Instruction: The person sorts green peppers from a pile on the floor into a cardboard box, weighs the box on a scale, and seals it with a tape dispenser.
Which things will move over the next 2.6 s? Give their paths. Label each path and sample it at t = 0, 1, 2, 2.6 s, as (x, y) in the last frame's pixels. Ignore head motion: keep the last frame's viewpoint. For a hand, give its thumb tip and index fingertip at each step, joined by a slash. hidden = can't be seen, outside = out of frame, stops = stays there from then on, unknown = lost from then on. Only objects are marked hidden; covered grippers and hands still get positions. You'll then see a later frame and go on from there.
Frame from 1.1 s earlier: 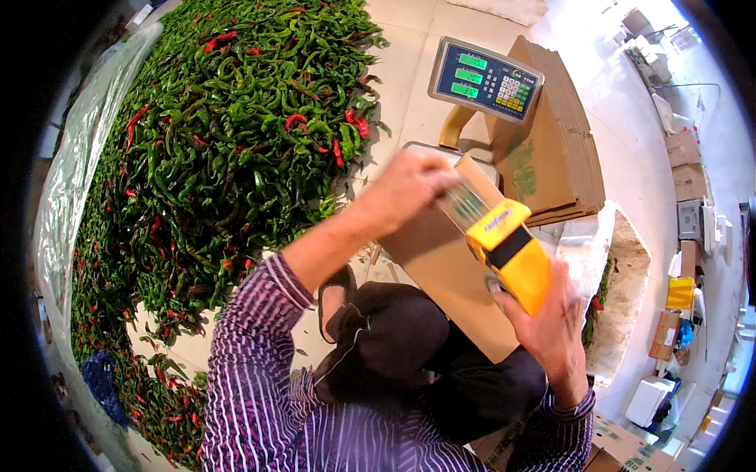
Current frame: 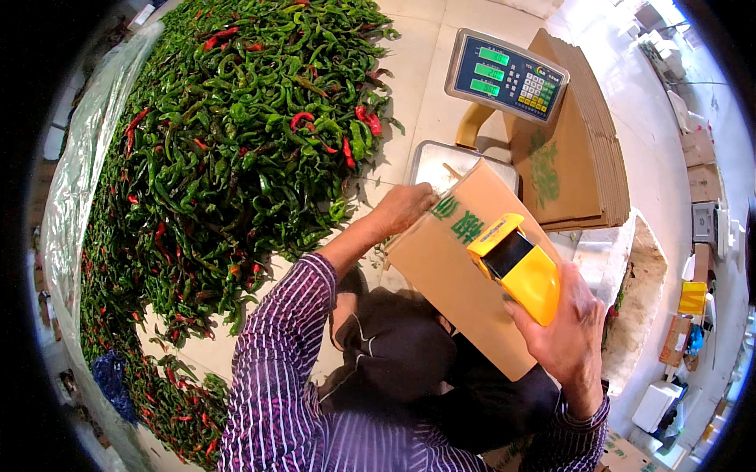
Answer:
yellow tape dispenser: (517, 265) (519, 262) (558, 367) (516, 372)
assembled brown cardboard box: (470, 269) (472, 263) (493, 268) (489, 273)
left hand: (436, 204)/(429, 204) (490, 166)/(490, 157) (500, 166)/(493, 143) (492, 162)/(492, 140)
right hand: (515, 307)/(554, 279) (520, 301)/(557, 279) (553, 389)/(575, 371) (504, 381)/(528, 374)

